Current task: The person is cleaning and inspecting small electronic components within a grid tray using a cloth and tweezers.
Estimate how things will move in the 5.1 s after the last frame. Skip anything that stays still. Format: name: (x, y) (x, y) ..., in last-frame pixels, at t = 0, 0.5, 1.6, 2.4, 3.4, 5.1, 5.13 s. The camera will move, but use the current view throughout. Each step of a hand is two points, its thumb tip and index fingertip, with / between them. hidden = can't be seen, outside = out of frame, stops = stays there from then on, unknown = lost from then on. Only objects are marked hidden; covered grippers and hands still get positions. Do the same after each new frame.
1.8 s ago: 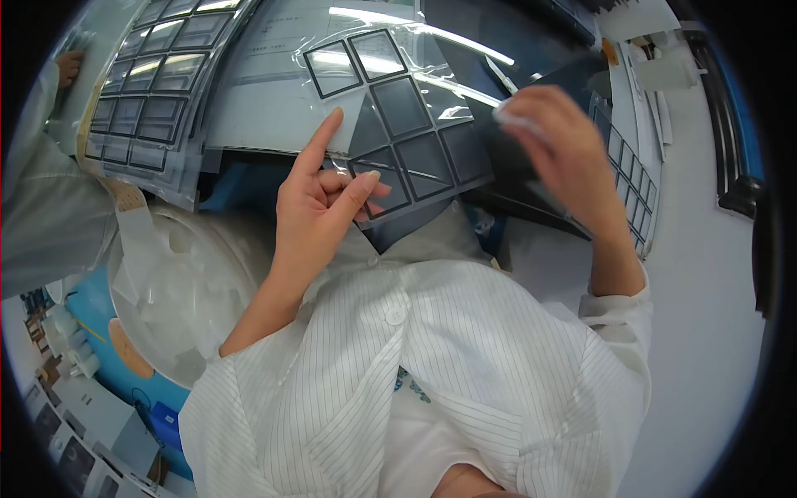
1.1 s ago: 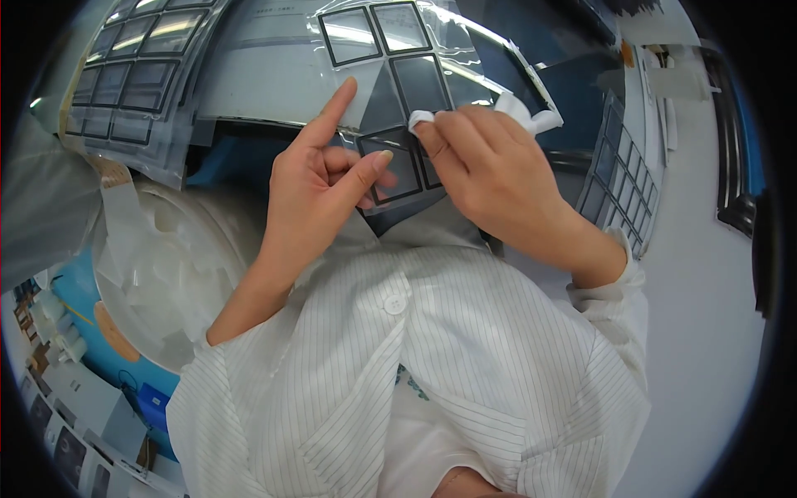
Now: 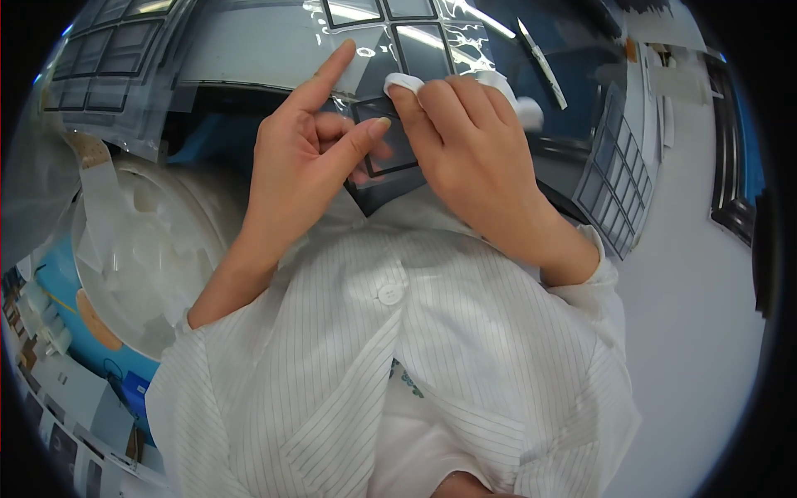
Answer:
partial clear sheet with a few black frames: (408, 62) (412, 68) (414, 68) hidden (415, 72) (385, 76) (383, 76)
white cleaning cloth: (486, 85) (467, 92) (464, 124) (446, 117) (627, 104) (609, 140) (609, 140)
right hand: (427, 141)/(408, 97) (489, 123)/(464, 89) (484, 164)/(472, 120) (483, 156)/(455, 115) (621, 117)/(636, 94) unknown

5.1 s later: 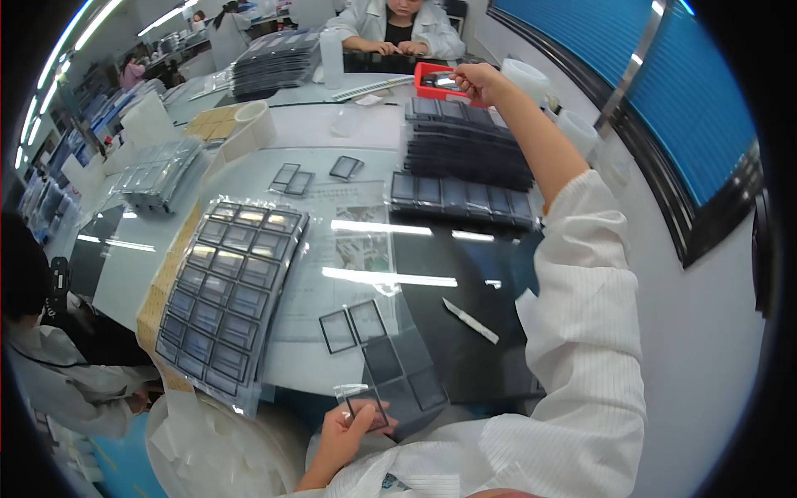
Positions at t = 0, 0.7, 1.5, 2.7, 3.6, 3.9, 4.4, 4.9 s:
partial clear sheet with a few black frames: (380, 364) (387, 363) (382, 369) (389, 382) (373, 377) (368, 364) (381, 380) (389, 383)
white-handled craft knife: (472, 321) (472, 321) (479, 308) (409, 388) (355, 395) (348, 396) (379, 399) (392, 401)
left hand: (370, 408)/(384, 407) (371, 405)/(385, 414) (352, 407)/(367, 413) (354, 409)/(345, 366) (358, 412)/(353, 367) stops
right hand: (453, 73)/(452, 78) (452, 59)/(457, 66) (482, 320)/(483, 308) (422, 390)/(412, 380) (375, 402)/(360, 396) (371, 405)/(355, 397) (394, 401)/(383, 395) (407, 403)/(398, 397)

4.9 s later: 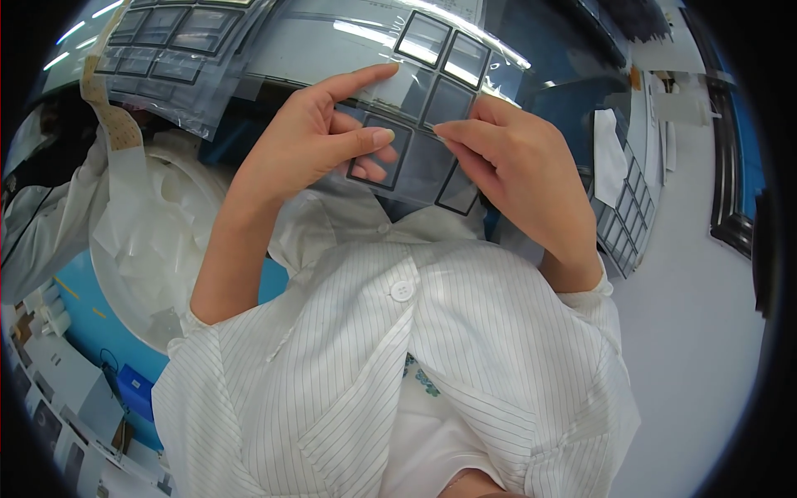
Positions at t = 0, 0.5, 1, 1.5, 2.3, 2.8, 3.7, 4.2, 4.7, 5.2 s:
partial clear sheet with a few black frames: (440, 110) (441, 112) (456, 118) (454, 108) (435, 128) (417, 152) (415, 149) (425, 145) (467, 118) (443, 115)
white-handled craft knife: (441, 134) (471, 150) (563, 143) (539, 146) (514, 161) (447, 124) (428, 125) (523, 172) (590, 125) (563, 118)
left hand: (391, 138)/(389, 77) (391, 138)/(388, 77) (412, 223)/(455, 155) (406, 119)/(392, 72) (397, 127)/(383, 61) (385, 138)/(387, 72) (390, 139)/(396, 71) (392, 147)/(399, 76) (445, 72)/(461, 27) (397, 121)/(463, 75)
right hand: (459, 146)/(449, 132) (491, 157)/(480, 145) (527, 171)/(532, 137) (504, 165)/(508, 126) (488, 173)/(501, 138) (460, 135)/(451, 114) (447, 133)/(433, 118) (543, 169)/(535, 160) (594, 134)/(593, 131) (563, 122)/(563, 119)

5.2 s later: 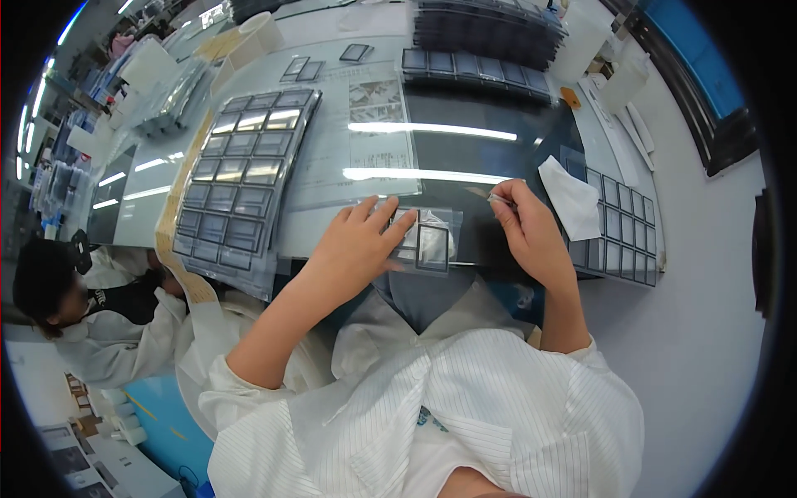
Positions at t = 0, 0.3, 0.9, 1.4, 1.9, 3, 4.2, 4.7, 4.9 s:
partial clear sheet with a few black frames: (420, 240) (417, 229) (316, 68) stops
white-handled craft knife: (498, 199) (495, 196) (492, 195) (493, 196) (485, 205) (557, 112) (563, 129) stops
left hand: (385, 260)/(412, 210) (373, 224)/(402, 201) (298, 52)/(322, 27) (268, 74)/(268, 60) (305, 143)/(274, 141) (304, 120)/(283, 127) (318, 87)/(299, 89) (328, 86)/(304, 89) (308, 81)/(298, 86)
right hand: (498, 203)/(500, 199) (488, 200)/(489, 198) (486, 202)/(491, 196) (488, 203)/(489, 194) (483, 222)/(485, 201) (555, 128)/(561, 117) (431, 177)/(429, 151) (423, 202)/(414, 175) (432, 215)/(420, 190)

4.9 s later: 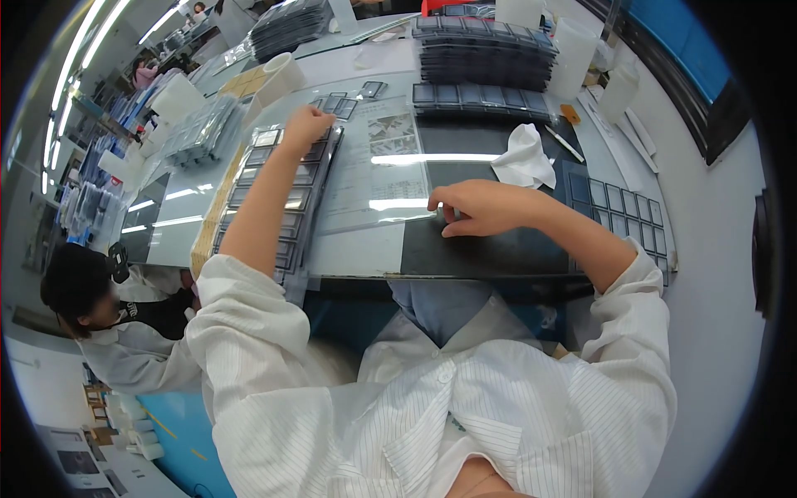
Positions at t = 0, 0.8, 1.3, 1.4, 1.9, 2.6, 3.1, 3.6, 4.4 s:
full clear sheet with grid of black frames: (280, 197) (321, 192) (440, 241) (460, 255) (469, 276) (474, 273) (505, 281) (527, 294) (546, 310)
left hand: (331, 118)/(322, 123) (339, 204)/(315, 195) (363, 250)/(366, 252) (389, 266)/(387, 269) (392, 284)/(392, 293) (383, 284)/(392, 304) (405, 291)/(416, 316) (436, 302)/(444, 331) (446, 304)/(453, 335)
right hand: (447, 233)/(436, 212) (348, 157)/(355, 159) (531, 182)/(531, 200) (544, 196)/(548, 220) (551, 217)/(548, 238) (571, 214)/(566, 237) (598, 218)/(595, 237) (628, 223)/(626, 251) unknown

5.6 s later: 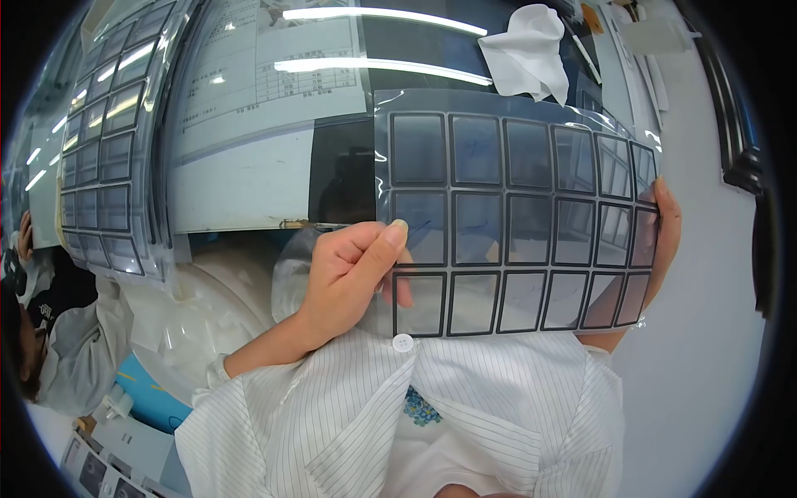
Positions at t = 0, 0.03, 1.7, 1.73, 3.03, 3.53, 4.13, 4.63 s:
white cleaning cloth: (526, 54) (526, 54) (526, 54) (526, 54) (526, 54) (601, 104) (561, 187) (603, 176)
full clear sheet with grid of black frames: (529, 228) (530, 227) (539, 237) (540, 237) (472, 224) (491, 225) (496, 229) (497, 229)
left hand: (397, 228)/(405, 274) (398, 228)/(405, 273) (337, 228)/(336, 280) (335, 229)/(335, 280) (325, 218)/(323, 267) (345, 214)/(338, 270) (353, 217)/(342, 279) (351, 219)/(344, 277)
right hand: (665, 175)/(656, 215) (666, 174)/(657, 214) (639, 200)/(618, 237) (638, 200)/(617, 237) (623, 202)/(616, 230) (651, 97)/(650, 93) (588, 208)/(590, 192) (570, 221)/(566, 205)

